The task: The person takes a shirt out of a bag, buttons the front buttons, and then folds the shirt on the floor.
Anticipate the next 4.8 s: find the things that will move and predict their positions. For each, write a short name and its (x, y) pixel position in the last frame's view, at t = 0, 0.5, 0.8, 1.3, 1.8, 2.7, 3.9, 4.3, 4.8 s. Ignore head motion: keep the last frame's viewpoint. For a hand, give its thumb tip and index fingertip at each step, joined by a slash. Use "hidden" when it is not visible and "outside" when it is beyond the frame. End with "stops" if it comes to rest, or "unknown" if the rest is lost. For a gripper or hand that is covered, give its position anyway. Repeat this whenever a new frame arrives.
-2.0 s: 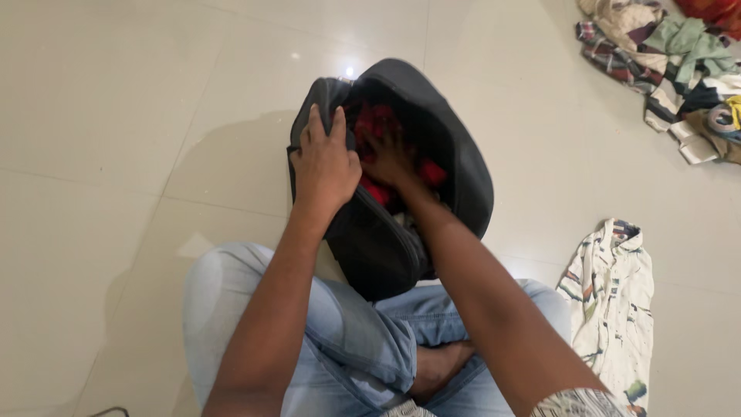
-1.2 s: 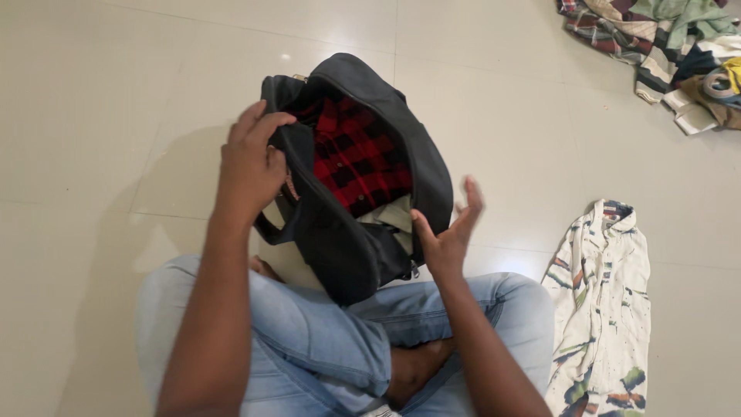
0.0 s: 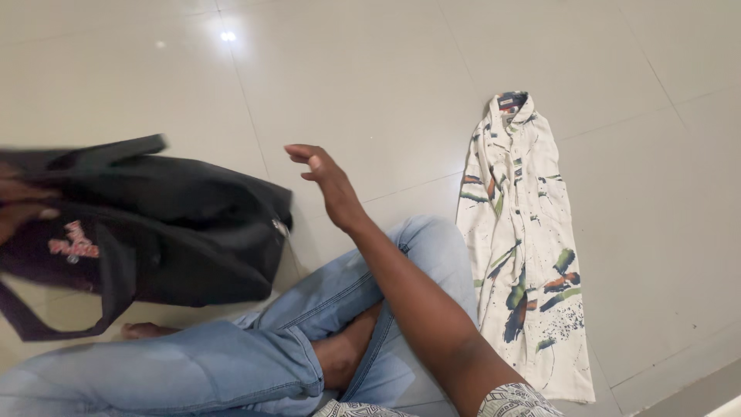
black duffel bag: (145, 226) (5, 290) outside outside stops
cream paint-splash print shirt: (523, 237) (523, 237) (523, 237) (523, 237) (549, 283) outside (261, 220) (206, 165) (174, 195)
left hand: (91, 223)/(91, 205) (25, 353)/(6, 344) (16, 401)/outside (35, 393)/(6, 397) (30, 403)/(24, 405) outside (288, 252)/(280, 219) (240, 209)/(217, 178) (234, 228)/(220, 203)
right hand: (312, 159)/(289, 148) (287, 226)/(289, 224) (297, 247)/(304, 244) (449, 148)/(451, 142) (506, 231)/(537, 224) (603, 85)/(619, 60) (357, 234)/(345, 195) (282, 136)/(286, 114) (360, 222)/(357, 213)

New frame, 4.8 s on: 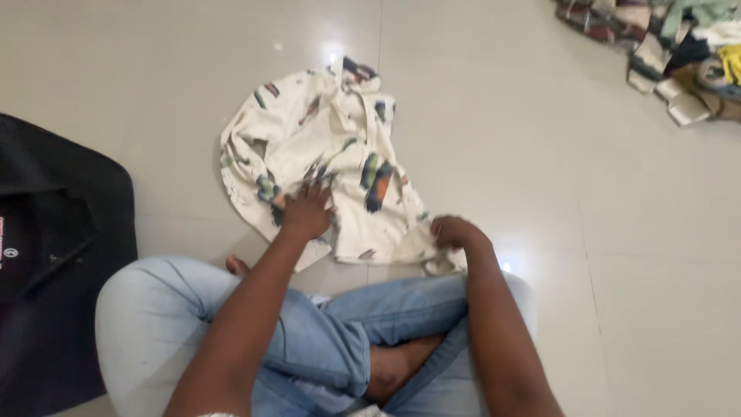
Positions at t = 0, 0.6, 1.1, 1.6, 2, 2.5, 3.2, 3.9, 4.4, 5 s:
cream paint-splash print shirt: (326, 162) (323, 171) (315, 177) (309, 172) (321, 173) (332, 172) (364, 169) (368, 164) (374, 167) (351, 139)
left hand: (333, 208)/(328, 185) (325, 237)/(315, 189) (309, 219)/(303, 204) (322, 201)/(326, 199) (334, 212)/(345, 219) (307, 202)/(307, 219) (330, 216)/(301, 184) (327, 212)/(312, 184) (362, 172)/(353, 156) (356, 82)/(339, 60)
right hand: (436, 243)/(434, 234) (381, 234)/(388, 221) (378, 234)/(368, 228) (373, 201)/(368, 203) (376, 198)/(365, 207) (426, 169)/(420, 175) (486, 165)/(507, 151) (452, 199)/(453, 175) (406, 207)/(415, 192) (451, 181)/(459, 184)

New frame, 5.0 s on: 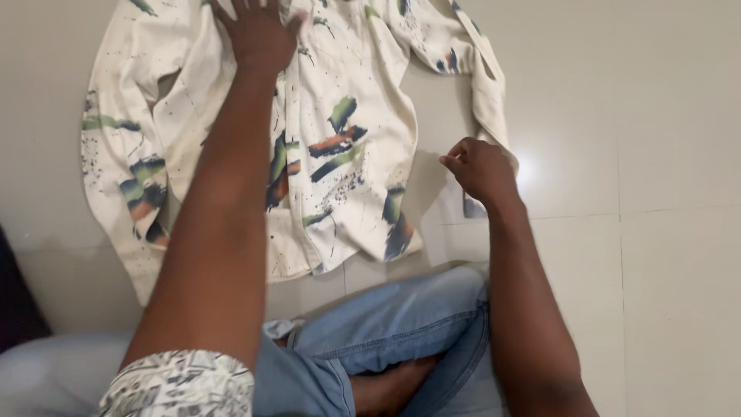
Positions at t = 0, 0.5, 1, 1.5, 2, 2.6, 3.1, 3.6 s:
cream paint-splash print shirt: (303, 116) (313, 125) (324, 134) (318, 150) (328, 137) (329, 121) (348, 100) (348, 105)
left hand: (301, 17)/outside (215, 184)/(174, 183) (262, 211)/(259, 201) (283, 242)/(237, 195) (255, 141)/(233, 130) (219, 49)/(185, 21) (516, 49)/(512, 42) (499, 76)/(497, 57)
right hand: (443, 161)/(454, 161) (434, 152)/(440, 150) (462, 189)/(465, 185) (407, 202)/(419, 174) (385, 213)/(390, 166) (369, 235)/(365, 180) (373, 258)/(361, 220) (357, 247)/(344, 207)

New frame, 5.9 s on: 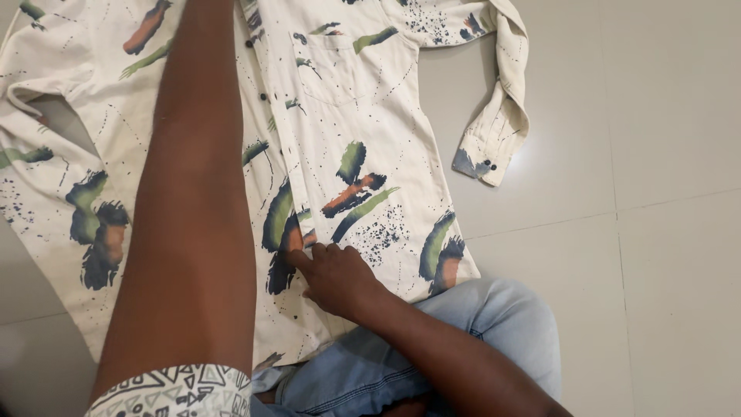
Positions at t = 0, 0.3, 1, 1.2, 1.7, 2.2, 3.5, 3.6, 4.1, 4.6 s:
cream paint-splash print shirt: (278, 145) (282, 142) (288, 151) (283, 147) (281, 154) (273, 155) (277, 160) stops
right hand: (306, 295)/(297, 256) (306, 278)/(306, 242) (419, 216)/(434, 208) (430, 224)/(439, 218) (448, 215)/(457, 204) (335, 290)/(339, 245) (416, 221)/(429, 212) (424, 219)/(432, 211) (436, 227)/(445, 230) (433, 231)/(440, 230)

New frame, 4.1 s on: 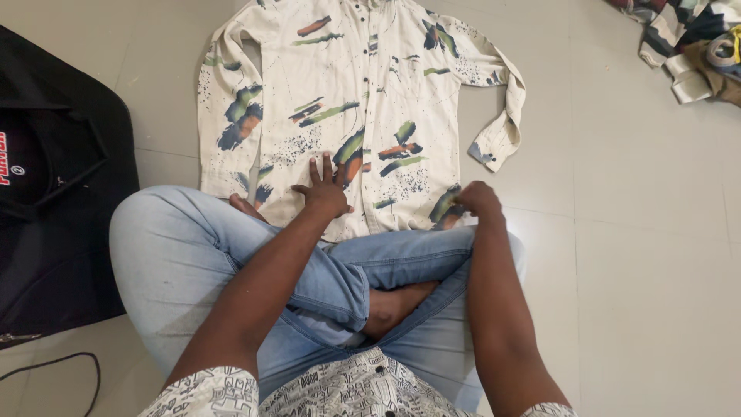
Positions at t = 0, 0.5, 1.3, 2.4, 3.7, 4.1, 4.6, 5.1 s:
left hand: (354, 209)/(341, 162) (353, 210)/(340, 163) (355, 210)/(341, 163) (349, 190)/(350, 162) (362, 188)/(360, 187) (360, 187)/(358, 186) stops
right hand: (460, 199)/(466, 203) (456, 203)/(461, 204) (458, 208)/(462, 210) (398, 184)/(400, 182) (376, 188)/(373, 185) (367, 183)/(364, 189) (371, 184)/(371, 181) (371, 185)/(378, 174)

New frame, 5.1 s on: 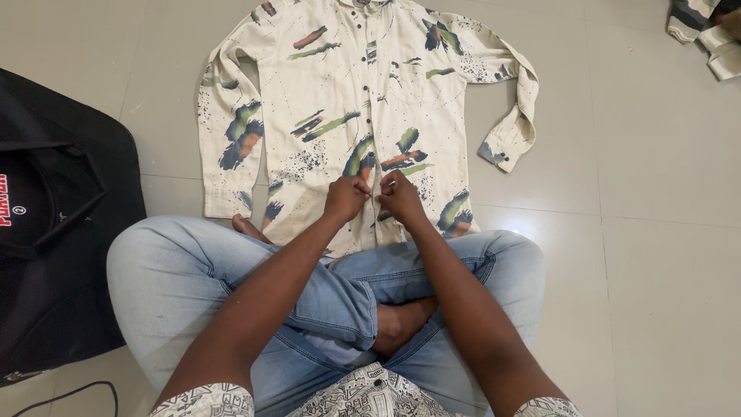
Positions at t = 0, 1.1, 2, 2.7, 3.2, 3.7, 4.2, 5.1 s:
left hand: (369, 196)/(367, 193) (363, 194)/(365, 192) (368, 197)/(367, 194) (369, 193)/(366, 194) (367, 193)/(363, 194) (366, 196)/(363, 191) (365, 200)/(361, 190) (375, 210)/(346, 165)
right hand: (378, 197)/(385, 185) (377, 198)/(385, 189) (378, 195)/(385, 185) (376, 195)/(383, 185) (374, 196)/(381, 192) (375, 200)/(374, 195) (373, 224)/(382, 204) (399, 193)/(415, 158)

